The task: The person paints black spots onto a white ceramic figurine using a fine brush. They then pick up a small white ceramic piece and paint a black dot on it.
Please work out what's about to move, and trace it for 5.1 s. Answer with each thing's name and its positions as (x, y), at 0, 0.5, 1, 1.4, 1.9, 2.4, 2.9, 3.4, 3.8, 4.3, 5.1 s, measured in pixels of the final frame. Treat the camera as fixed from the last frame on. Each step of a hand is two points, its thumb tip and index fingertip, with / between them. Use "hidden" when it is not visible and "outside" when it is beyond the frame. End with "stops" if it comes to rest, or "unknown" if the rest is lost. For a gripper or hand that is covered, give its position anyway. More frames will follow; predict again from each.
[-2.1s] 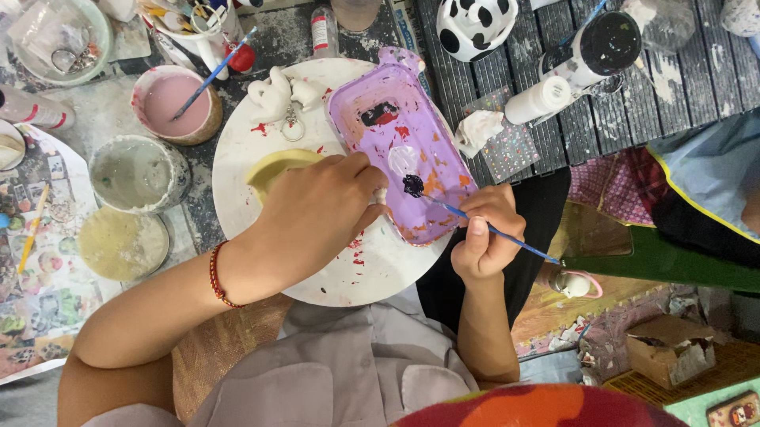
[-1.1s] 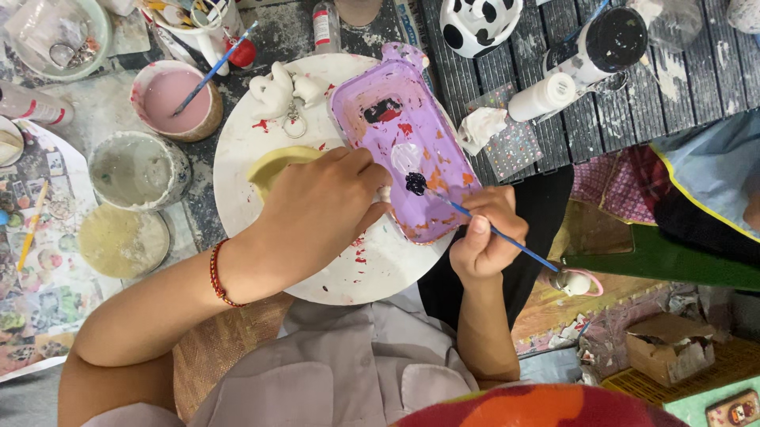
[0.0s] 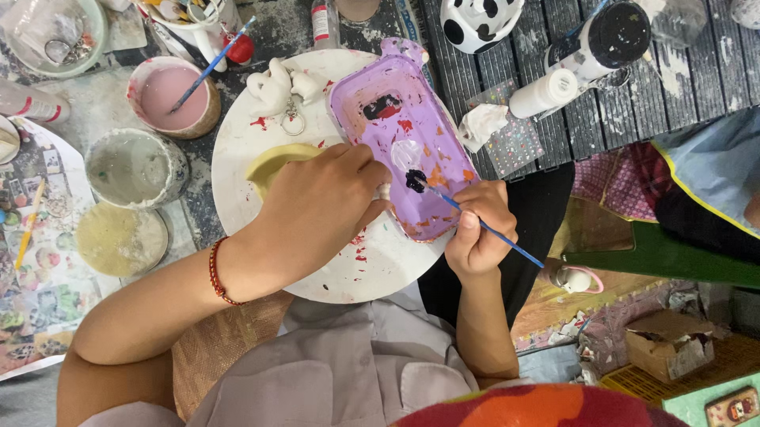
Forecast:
fine blue paintbrush: (480, 223) (488, 225) (493, 233) (492, 229) (499, 226) (495, 227) (486, 238) (487, 240) (524, 232) (500, 276) (500, 284)
small white ceramic piece: (385, 191) (387, 190) (394, 182) (392, 183) (396, 179) (406, 176) (422, 174) (421, 207) (408, 257) (400, 249) (398, 246)
left hand: (379, 207)/(371, 188) (380, 208)/(379, 185) (387, 205)/(390, 176) (386, 205)/(387, 177) (388, 199)/(394, 171) (396, 192)/(407, 170) (419, 197)/(432, 161) (412, 227)/(429, 194) (398, 271)/(415, 246) (396, 262)/(408, 238) (392, 261)/(408, 234)
right hand: (467, 207)/(462, 212) (474, 209)/(467, 215) (480, 216)/(470, 224) (479, 213)/(471, 222) (487, 216)/(490, 210) (482, 214)/(484, 210) (475, 226)/(469, 218) (474, 226)/(468, 219) (537, 238)/(527, 227) (492, 275)/(494, 261) (480, 278)/(489, 264)

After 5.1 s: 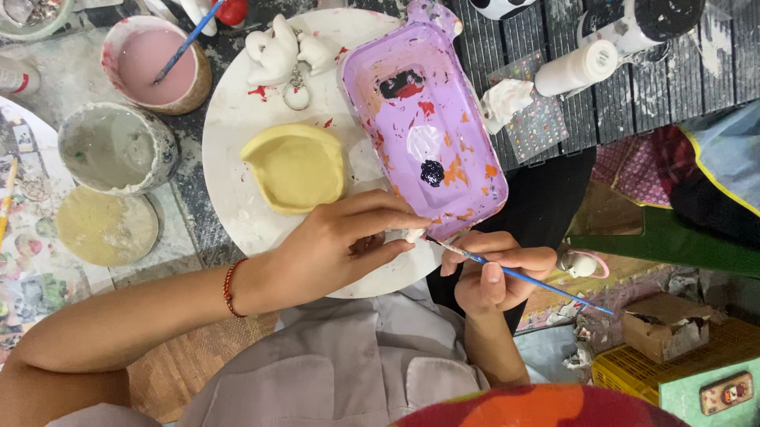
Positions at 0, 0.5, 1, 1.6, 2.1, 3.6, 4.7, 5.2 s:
left hand: (407, 249)/(426, 221) (406, 248)/(427, 220) (404, 249)/(426, 216) (406, 253)/(422, 199) stops

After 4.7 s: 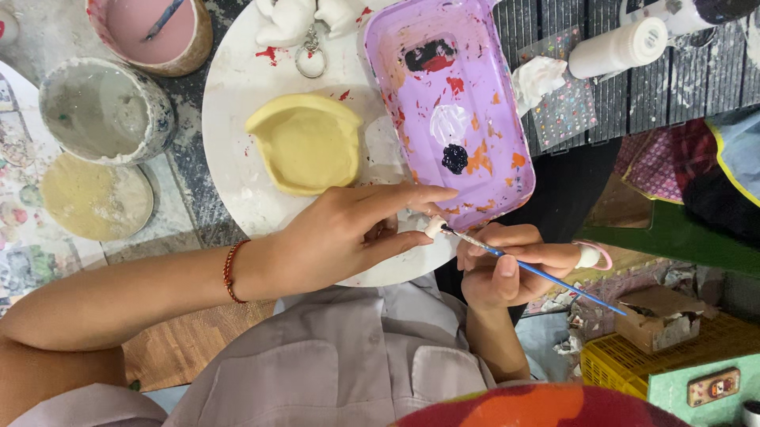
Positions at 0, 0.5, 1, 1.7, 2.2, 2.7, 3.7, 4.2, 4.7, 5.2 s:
left hand: (425, 248)/(450, 193) (426, 249)/(449, 191) (425, 249)/(448, 192) (421, 244)/(449, 200) (422, 245)/(451, 202) (423, 243)/(453, 203) (425, 248)/(447, 214) (424, 251)/(447, 218) stops
right hand: (509, 263)/(528, 250) (508, 260)/(528, 249) (519, 263)/(534, 250) (512, 265)/(528, 253) (511, 264)/(527, 252) (515, 263)/(530, 250) (538, 265)/(540, 254) (541, 272)/(541, 259) (529, 287)/(529, 265) (535, 289)/(532, 265)

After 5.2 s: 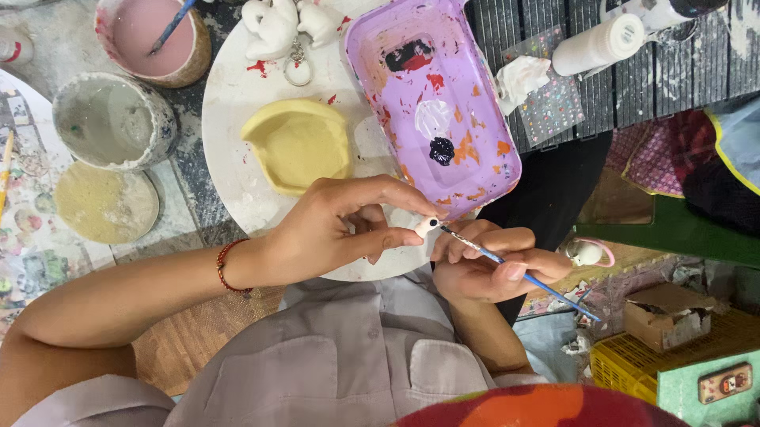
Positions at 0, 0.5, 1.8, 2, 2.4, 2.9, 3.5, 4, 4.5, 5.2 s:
fine blue paintbrush: (519, 273) (518, 269) (523, 240) (522, 236) (512, 252) stops
left hand: (413, 245)/(430, 212) (411, 244)/(429, 213) (405, 226)/(427, 199) stops
right hand: (522, 277)/(521, 256) (518, 271)/(519, 254) (522, 244)/(524, 231) (523, 239)/(521, 225) (508, 250)/(517, 240) (490, 255)/(508, 245) (491, 256)/(510, 244) (496, 250)/(513, 243) stops

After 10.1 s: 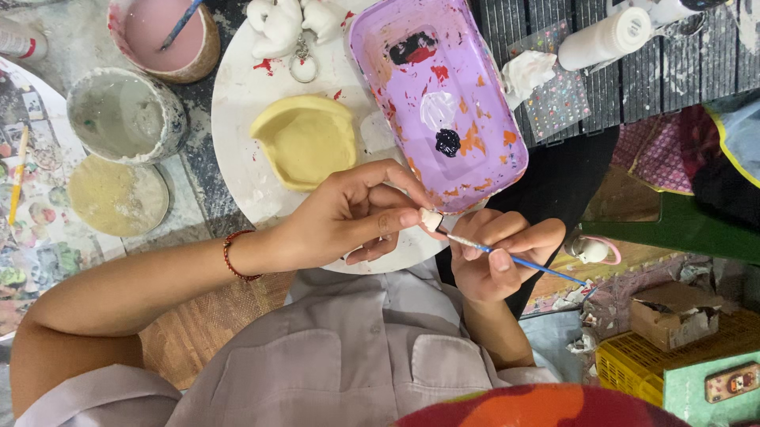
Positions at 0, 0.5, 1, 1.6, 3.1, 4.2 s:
fine blue paintbrush: (511, 257) (514, 255) (528, 248) (517, 248) (517, 251) (516, 230)
right hand: (498, 250)/(515, 242) (508, 250)/(521, 241) (520, 236)/(532, 233) (504, 235)/(519, 230) (500, 236)/(517, 233) (510, 218)/(514, 219)

